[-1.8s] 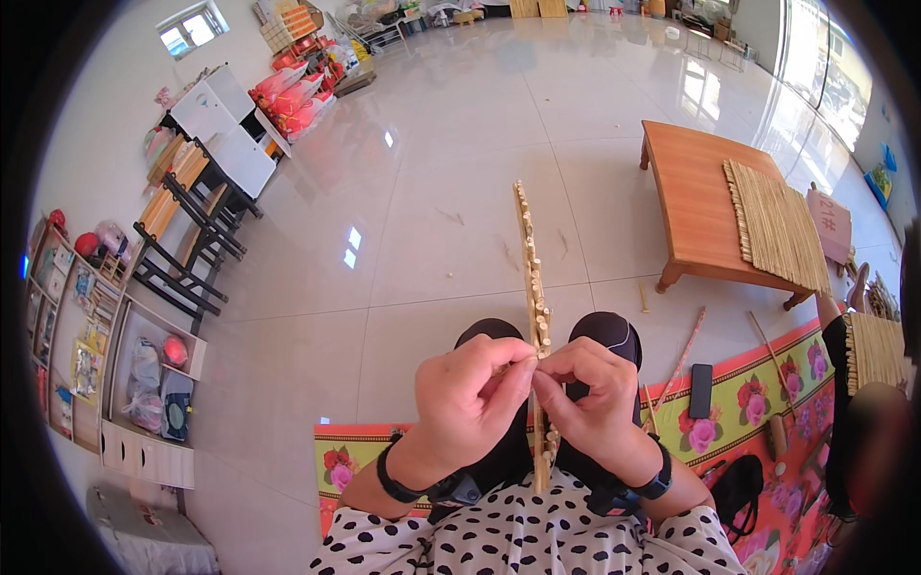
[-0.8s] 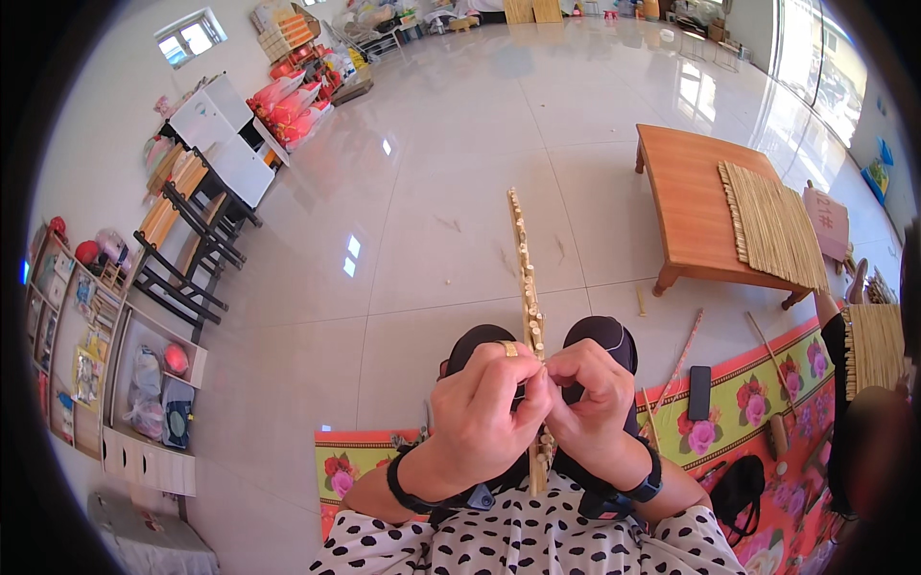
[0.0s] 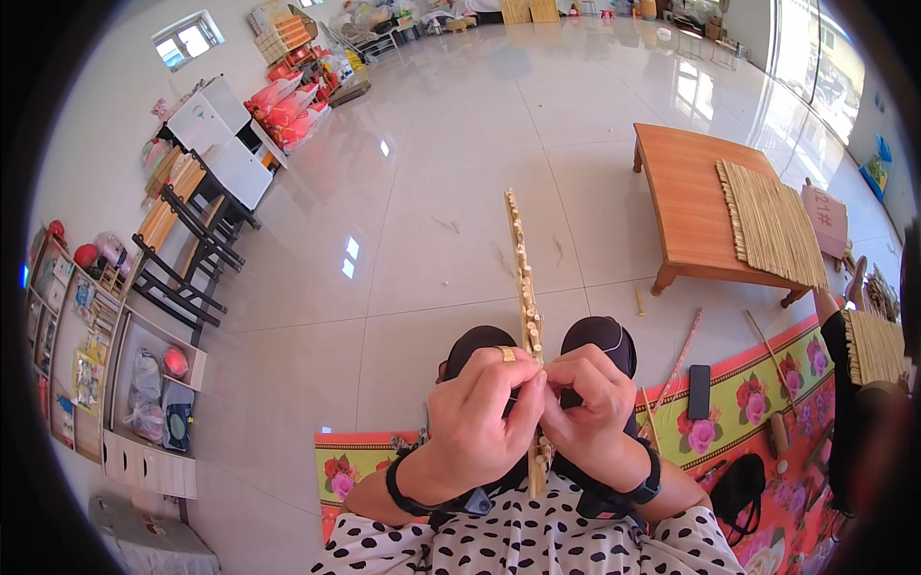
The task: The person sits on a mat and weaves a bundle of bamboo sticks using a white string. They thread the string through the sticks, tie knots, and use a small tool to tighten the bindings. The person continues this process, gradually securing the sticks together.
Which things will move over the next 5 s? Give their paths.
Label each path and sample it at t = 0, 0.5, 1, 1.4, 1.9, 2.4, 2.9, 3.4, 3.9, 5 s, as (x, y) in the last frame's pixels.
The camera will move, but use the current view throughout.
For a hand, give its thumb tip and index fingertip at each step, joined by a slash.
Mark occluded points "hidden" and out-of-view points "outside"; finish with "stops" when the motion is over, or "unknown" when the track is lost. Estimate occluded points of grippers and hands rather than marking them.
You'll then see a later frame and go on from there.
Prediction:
white string: (543, 369) (536, 368) (533, 378) (540, 392) (535, 393) (541, 395) (540, 395) (530, 375) stops
left hand: (536, 372)/(531, 371) (529, 368)/(520, 366) (531, 383)/(522, 381) (537, 397)/(531, 397) (528, 396)/(524, 399) (534, 399)/(527, 398) (529, 401)/(526, 404) (515, 382)/(514, 384) (515, 380)/(522, 373) (514, 372)/(516, 372)
right hand: (533, 375)/(545, 376) (527, 382)/(535, 376) (539, 381)/(540, 371) (542, 384)/(549, 384) (539, 387)/(545, 383) (549, 389)/(551, 388) (544, 392)/(544, 382) (521, 402)/(527, 383) (523, 387)/(522, 385) (533, 376)/(536, 358)

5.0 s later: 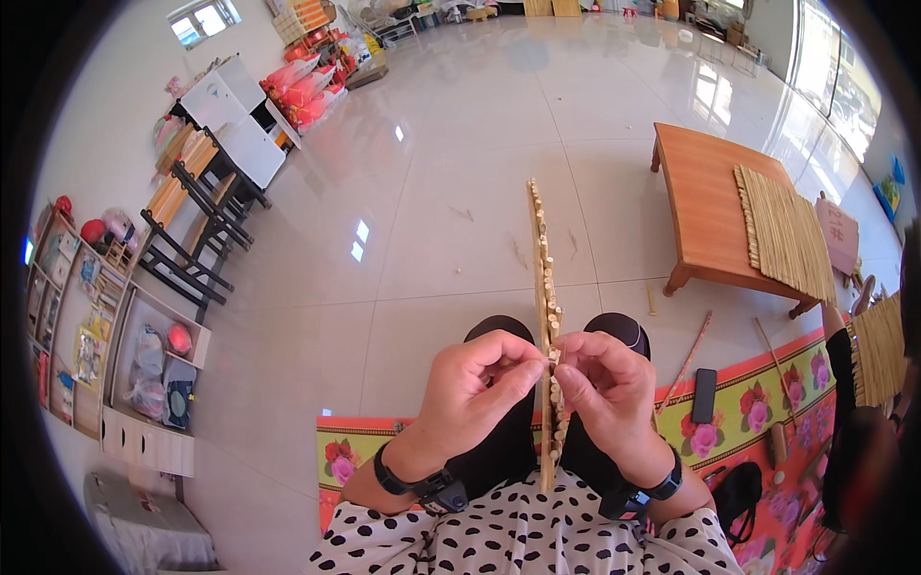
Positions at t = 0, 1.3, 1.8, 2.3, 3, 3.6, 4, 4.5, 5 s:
white string: (551, 361) (556, 438) (558, 362) (563, 364) (548, 363) stops
left hand: (535, 365)/(536, 365) outside (546, 361)/(549, 356) (558, 369)/(556, 368) (539, 360)/(535, 357) (539, 366)/(541, 368) (539, 366)/(541, 368) stops
right hand: (552, 369)/(557, 351) (588, 359)/(577, 353) (550, 385)/(544, 379) (561, 364)/(564, 356) (533, 386)/(537, 376) (544, 376)/(550, 379) stops

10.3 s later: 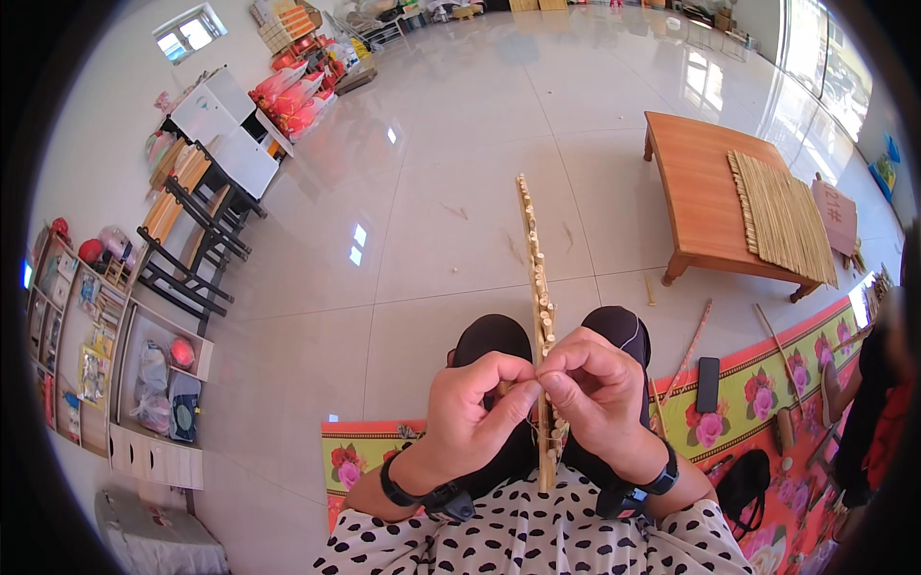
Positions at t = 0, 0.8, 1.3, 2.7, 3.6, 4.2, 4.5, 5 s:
white string: (537, 378) (543, 381) (542, 379) (544, 373) (545, 370) (544, 375) (548, 388) (508, 386)
left hand: (537, 384)/(530, 382) (539, 386)/(530, 382) (533, 386)/(530, 383) (532, 386)/(526, 390) (536, 380)/(531, 384) (533, 390)/(528, 396) (540, 386)/(541, 391) (487, 406)/(481, 393)
right hand: (538, 376)/(540, 375) (548, 371)/(543, 379) (544, 382)/(540, 373) (557, 368)/(544, 360) (555, 363)/(544, 364) (577, 345)/(566, 328) (550, 384)/(541, 371) (572, 357)/(568, 361)

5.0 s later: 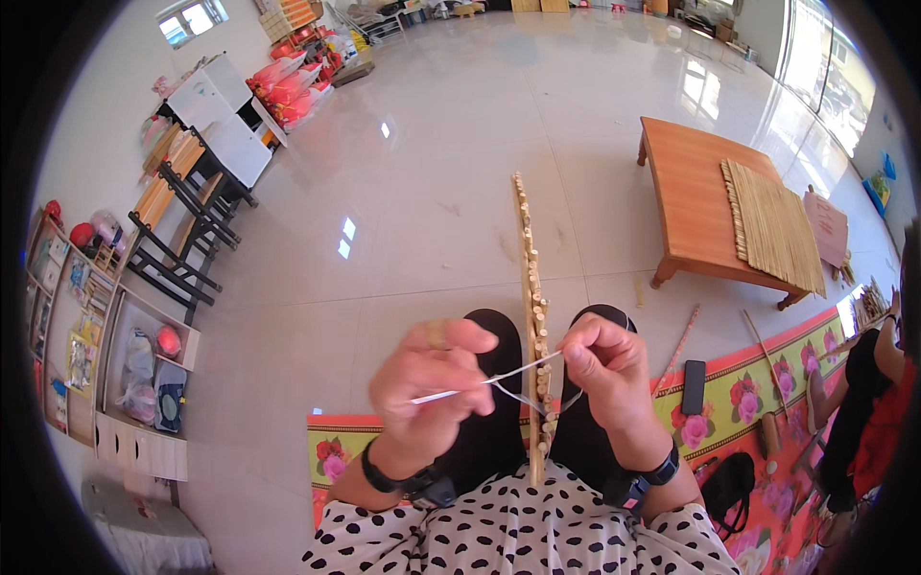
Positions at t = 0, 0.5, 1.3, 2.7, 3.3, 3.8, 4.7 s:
white string: (504, 377) (462, 378) (454, 345) (545, 388) (531, 354) (545, 347) (483, 282)
left hand: (484, 395)/(479, 382) (245, 354)/(257, 359) (202, 324)/(211, 318) (525, 424)/(538, 357) (485, 361)/(492, 344) (538, 357)/(529, 341) (480, 283)/(482, 292)
right hand: (566, 351)/(562, 355) (596, 354)/(589, 365) (681, 334)/(664, 348) (566, 382)/(568, 379) (561, 347)/(562, 342) (555, 346)/(552, 340) (552, 315)/(574, 268)

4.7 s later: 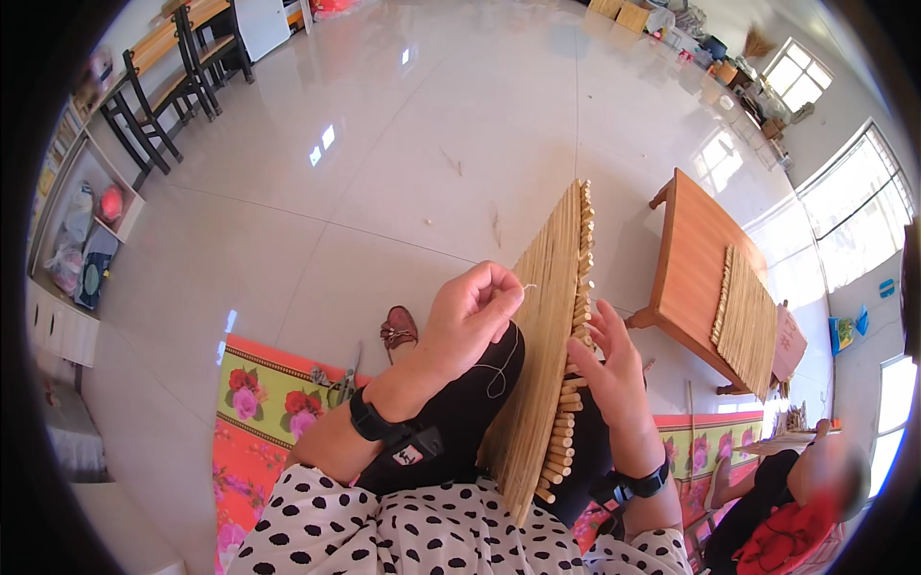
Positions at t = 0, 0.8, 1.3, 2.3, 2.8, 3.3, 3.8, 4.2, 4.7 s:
bamboo stick panel: (550, 342) (557, 338) (573, 299) (564, 322) stops
white string: (524, 290) (541, 309) (512, 303) (526, 370) (556, 386) (561, 383) (545, 371) (556, 423) (580, 415)
left hand: (521, 291)/(517, 299) (534, 313)/(532, 322) (507, 307)/(508, 315) (517, 378)/(515, 381) (544, 386)/(541, 381) (543, 384)/(542, 382) (533, 375)/(531, 373) (549, 429)/(549, 427) (554, 442)/(588, 407)
right hand: (568, 345)/(599, 302) (576, 298)/(586, 295) (630, 275)/(644, 253) (546, 411)/(579, 384) (556, 429)/(582, 396) (584, 400)/(592, 383) (554, 440)/(554, 437) (551, 429)/(566, 410) (573, 413)/(578, 405)

